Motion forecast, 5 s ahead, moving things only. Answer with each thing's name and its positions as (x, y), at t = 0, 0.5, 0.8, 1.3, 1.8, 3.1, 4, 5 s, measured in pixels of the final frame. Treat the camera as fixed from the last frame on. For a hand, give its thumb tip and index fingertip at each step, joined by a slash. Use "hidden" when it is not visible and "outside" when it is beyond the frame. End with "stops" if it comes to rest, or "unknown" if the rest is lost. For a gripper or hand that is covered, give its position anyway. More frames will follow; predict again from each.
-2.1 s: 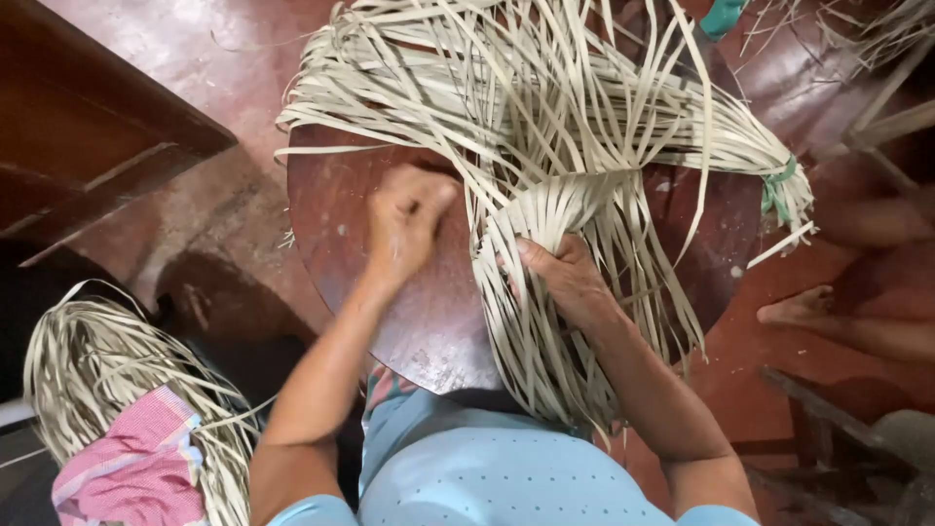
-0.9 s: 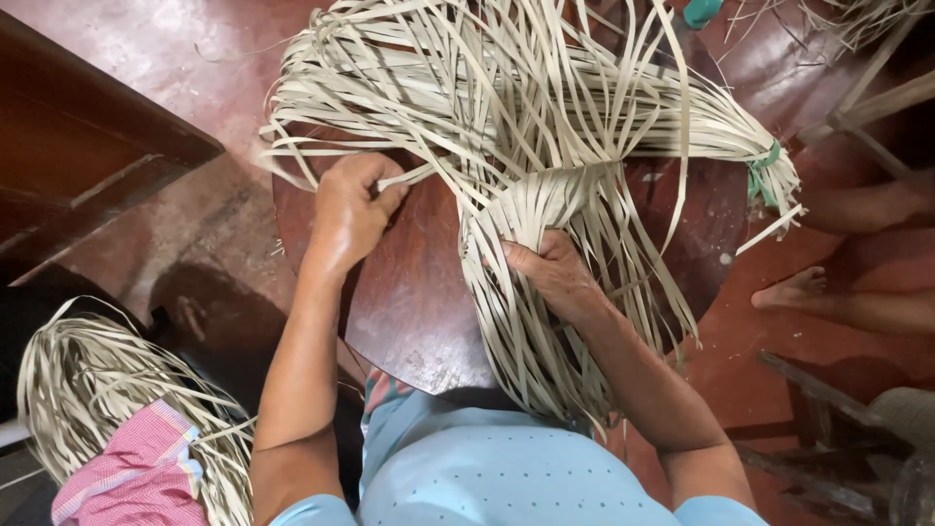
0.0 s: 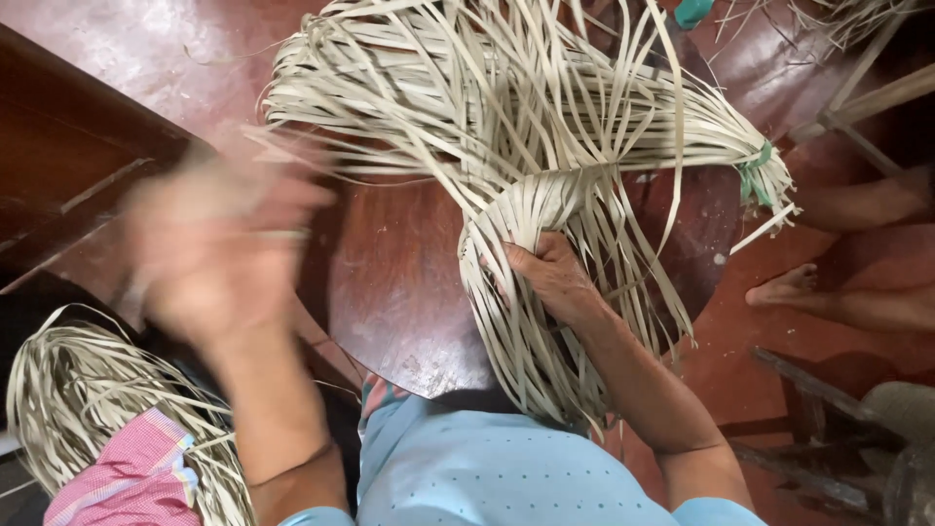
single palm straw strip: (270, 219) (310, 177) (373, 242) (369, 265) (426, 208) (379, 205) (640, 233) (569, 224)
left hand: (235, 226)/(244, 197) (395, 253)/(419, 250) (467, 299)/(469, 309) (475, 268)/(492, 252) (471, 216)/(480, 225) (463, 181)/(458, 200) (322, 187)/(303, 193) (449, 283)/(468, 291)
right hand: (500, 245)/(500, 275) (501, 276)/(534, 277) (497, 307)/(482, 287) (482, 309)/(484, 315) (610, 265)/(624, 232) (513, 298)/(510, 308) (641, 102)/(623, 118) (667, 15)/(664, 7)

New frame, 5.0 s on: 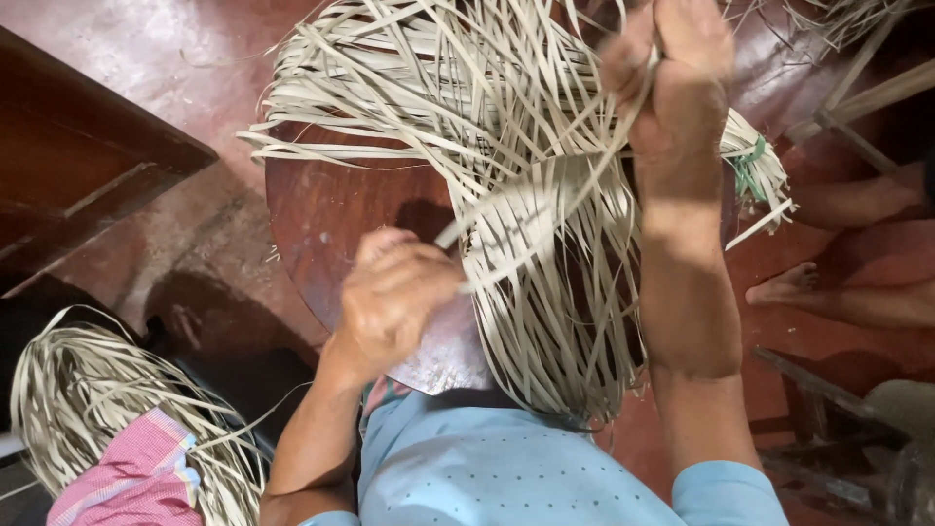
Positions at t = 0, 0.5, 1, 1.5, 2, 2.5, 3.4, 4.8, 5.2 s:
partly woven palm straw piece with long loose strands: (526, 216) (528, 212) (527, 218) (532, 207) (527, 215) (522, 215) (521, 218) (518, 226) (519, 235)
single palm straw strip: (562, 219) (382, 209) (367, 206) (357, 202) (343, 222) (340, 214) (339, 202) (338, 200) (337, 212)
left hand: (445, 278)/(464, 285) (472, 233)/(477, 224) (473, 229)/(470, 240) (470, 214)/(469, 199) (472, 210)/(469, 217) (475, 201)/(478, 202) (485, 207)/(481, 210) (480, 199)/(471, 206) (483, 203)/(476, 204)
right hand: (653, 16)/(649, 8) (486, 227)/(485, 239) (608, 142)/(600, 159) (520, 244)/(528, 240) (487, 184)/(480, 194) (485, 234)/(488, 231) (501, 237)/(504, 235) (505, 188)/(469, 178) (489, 188)/(490, 201)

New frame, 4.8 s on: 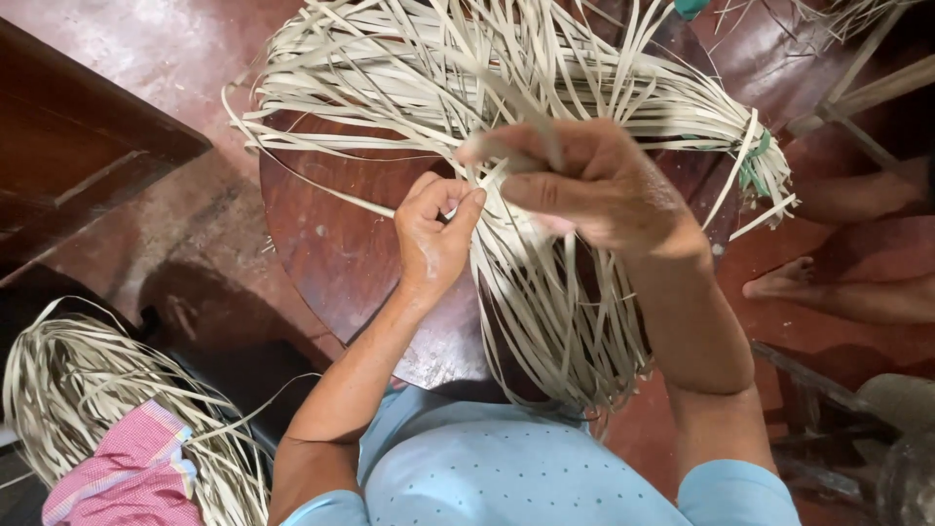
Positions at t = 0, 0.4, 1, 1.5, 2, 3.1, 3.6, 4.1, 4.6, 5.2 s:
single palm straw strip: (336, 193) (335, 205) (337, 206) (337, 207) (334, 209) (328, 214) (324, 218) (324, 226) (325, 223) (326, 216)
left hand: (481, 194)/(472, 201) (484, 198)/(477, 199) (481, 192)/(473, 215) (481, 192)/(473, 212) (481, 189)/(468, 209) (482, 191)/(464, 196) (472, 187)/(465, 179) (478, 184)/(476, 196) (485, 188)/(488, 196) (480, 191)/(477, 202)
right hand: (508, 183)/(471, 173) (490, 183)/(491, 196) (494, 231)/(498, 226) (506, 226)/(523, 244) (503, 220)/(505, 223) (489, 165)/(494, 178) (479, 198)/(489, 189) (540, 212)/(532, 206) (510, 210)/(521, 217) (515, 227)/(518, 241)

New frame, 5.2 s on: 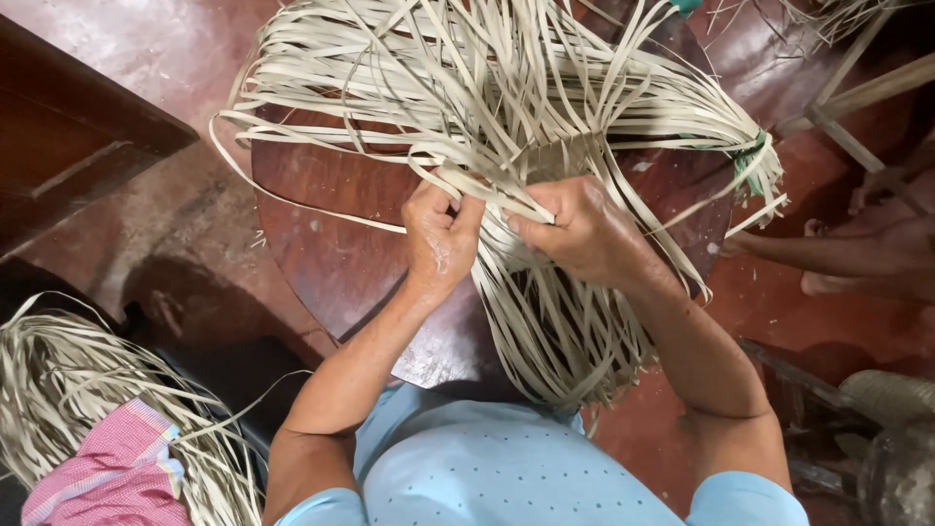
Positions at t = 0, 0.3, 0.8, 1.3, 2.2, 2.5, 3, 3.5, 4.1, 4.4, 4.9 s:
partly woven palm straw piece with long loose strands: (514, 237) (520, 229) (521, 225) (515, 225) (517, 228) (518, 229) (517, 236) (519, 228) (519, 222) (522, 219) (528, 229)
left hand: (478, 186)/(476, 197) (480, 186)/(482, 191) (488, 184)/(479, 167) (475, 175)/(473, 167) (486, 181)/(486, 182) (493, 182)/(491, 180) (479, 182)/(477, 183) (504, 180)/(495, 179) (478, 173)/(481, 186) (488, 177)/(481, 195) (496, 174)/(500, 173)
right hand: (515, 224)/(517, 238) (505, 168)/(480, 175) (487, 162)/(513, 179) (482, 184)/(513, 186) (521, 189)/(536, 177) (513, 202)/(521, 202) (519, 224)/(534, 243) (491, 159)/(493, 185) (477, 150)/(483, 167) (481, 157)/(504, 159) (503, 208)/(499, 205)

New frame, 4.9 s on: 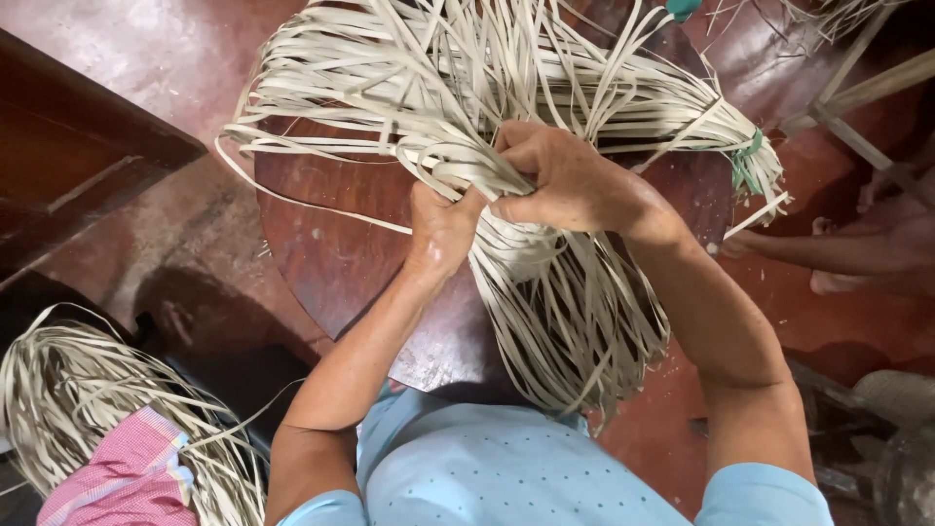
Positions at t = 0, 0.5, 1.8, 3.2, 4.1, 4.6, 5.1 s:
single palm straw strip: (321, 207) (319, 209) (323, 194) (323, 187) (321, 195) (316, 216) (316, 209)
left hand: (490, 181)/(495, 179) (497, 177)/(498, 179) (498, 184)/(498, 182) (504, 178)/(493, 196) (506, 173)/(506, 172) (508, 179)/(508, 154) (523, 167)/(514, 170)
right hand: (497, 214)/(494, 211) (513, 182)/(535, 183) (524, 188)/(540, 210) (489, 137)/(515, 149) (486, 154)/(503, 155) (513, 195)/(535, 195) (552, 181)/(555, 172)

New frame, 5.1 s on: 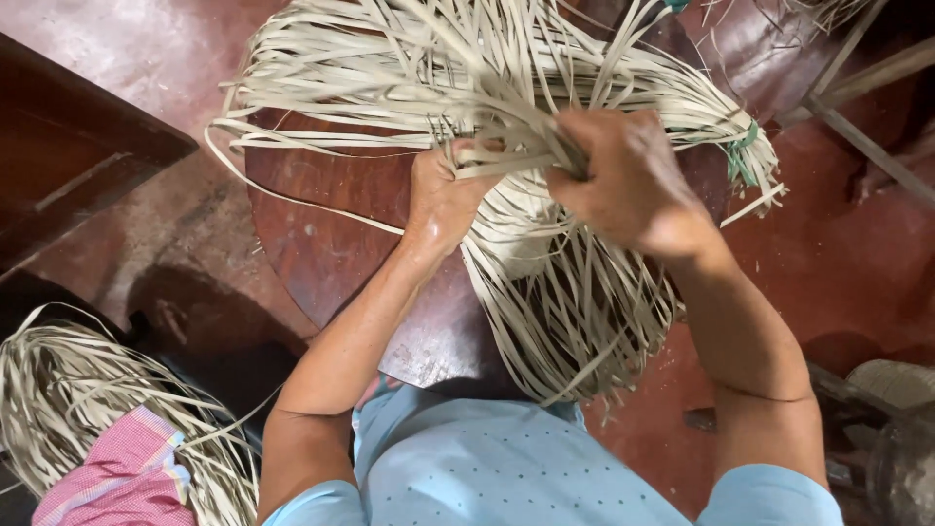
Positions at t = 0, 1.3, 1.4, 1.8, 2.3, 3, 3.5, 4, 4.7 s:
left hand: (517, 159)/(508, 162) (529, 162)/(525, 145) (526, 157)/(526, 143) (516, 161)/(521, 149) (507, 159)/(518, 148) (507, 144)/(509, 146) (483, 156)/(497, 152) (495, 161)/(495, 157) (490, 169)/(499, 155)
right hand: (546, 173)/(549, 164) (540, 186)/(562, 203) (538, 178)/(560, 196) (528, 179)/(531, 182) (518, 160)/(547, 189) (516, 114)/(530, 126) (529, 205)/(553, 203) (592, 217)/(626, 218) (538, 250)/(565, 252)

